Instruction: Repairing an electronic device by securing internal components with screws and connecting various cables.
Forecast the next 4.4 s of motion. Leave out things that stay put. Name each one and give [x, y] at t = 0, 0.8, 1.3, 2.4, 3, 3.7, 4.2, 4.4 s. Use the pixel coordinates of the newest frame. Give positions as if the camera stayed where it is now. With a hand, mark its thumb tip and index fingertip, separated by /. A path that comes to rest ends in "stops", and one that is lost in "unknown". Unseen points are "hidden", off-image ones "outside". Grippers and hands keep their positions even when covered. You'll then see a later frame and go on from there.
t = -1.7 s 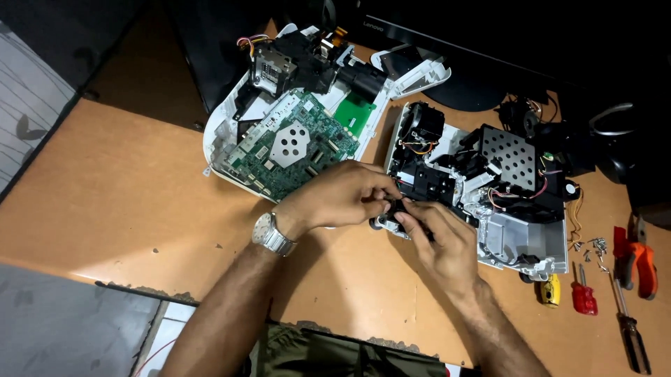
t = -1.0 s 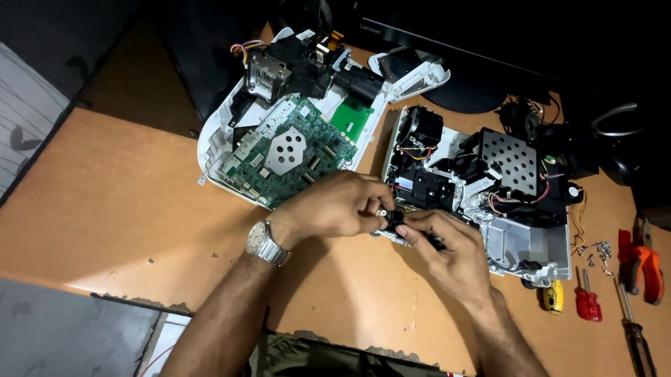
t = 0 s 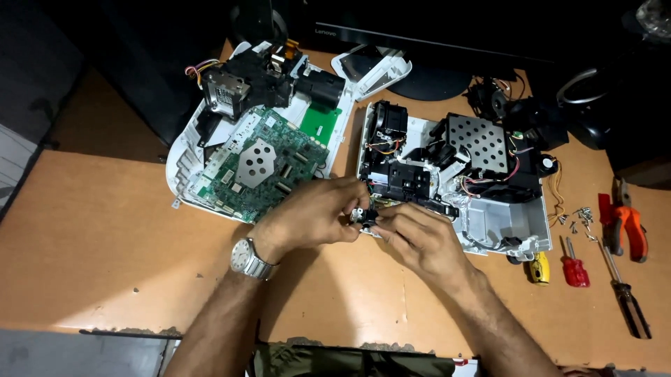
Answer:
small black socket with metal tab: [365, 217] [365, 212] [389, 216] [387, 220] [384, 220] [384, 208] [370, 211] [369, 212]
left hand: [357, 233]/[356, 215] [372, 229]/[366, 202] [365, 192]/[365, 173] [352, 169]/[363, 164] [354, 172]/[361, 170] [350, 167]/[358, 168] [352, 175]/[360, 178] [354, 174]/[365, 174]
right hand: [377, 227]/[380, 232] [428, 197]/[423, 194] [403, 220]/[403, 224] [414, 206]/[415, 204] [396, 220]/[409, 205] [388, 237]/[384, 218] [368, 238]/[379, 210] [366, 239]/[379, 212]

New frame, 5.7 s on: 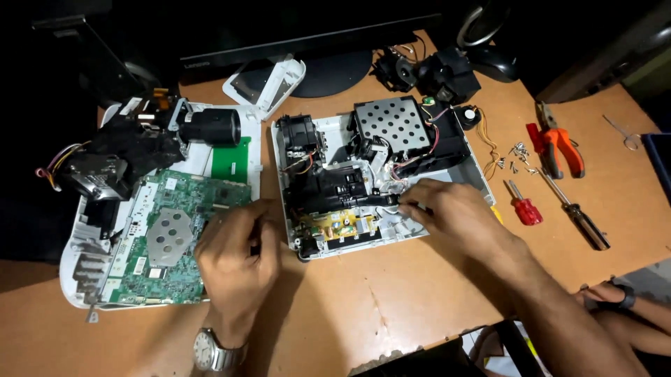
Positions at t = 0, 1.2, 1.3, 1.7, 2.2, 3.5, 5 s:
left hand: [258, 217]/[271, 209] [261, 218]/[274, 210] [260, 217]/[272, 210] [265, 222]/[279, 208] [245, 212]/[263, 200] [295, 214]/[297, 201] [321, 225]/[325, 222]
right hand: [402, 210]/[405, 207] [399, 211]/[401, 194] [404, 207]/[407, 193] [401, 204]/[402, 197] [409, 200]/[421, 216] [412, 218]/[416, 223] [394, 209]/[388, 202]

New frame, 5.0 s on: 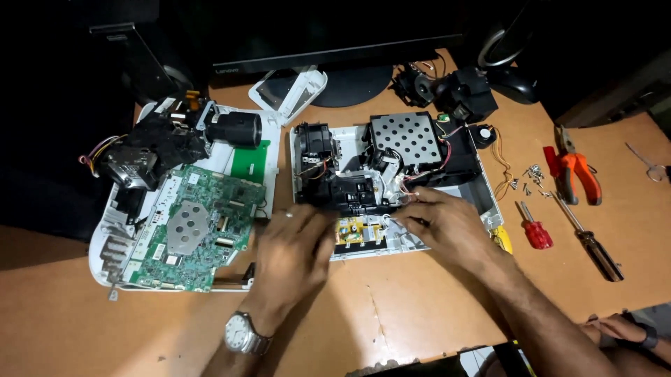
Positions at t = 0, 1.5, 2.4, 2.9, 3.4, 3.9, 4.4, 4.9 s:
left hand: [327, 231]/[331, 229] [372, 242]/[382, 226] [371, 234]/[388, 228] [374, 237]/[381, 231] [381, 239]/[379, 239] [392, 235]/[386, 226] [391, 234]/[389, 236] [392, 235]/[391, 234]
right hand: [401, 222]/[395, 215] [411, 230]/[407, 229] [412, 235]/[402, 232] [412, 232]/[410, 238] [432, 210]/[425, 205] [417, 230]/[425, 236] [415, 235]/[413, 238] [414, 238]/[413, 242]

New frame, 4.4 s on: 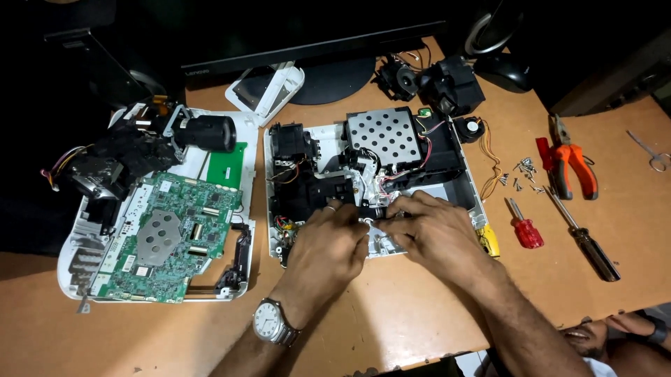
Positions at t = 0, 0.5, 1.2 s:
left hand: [367, 236]/[367, 238] [368, 237]/[369, 236] [357, 229]/[360, 215]
right hand: [393, 236]/[391, 240] [392, 239]/[391, 243] [400, 222]/[392, 213]

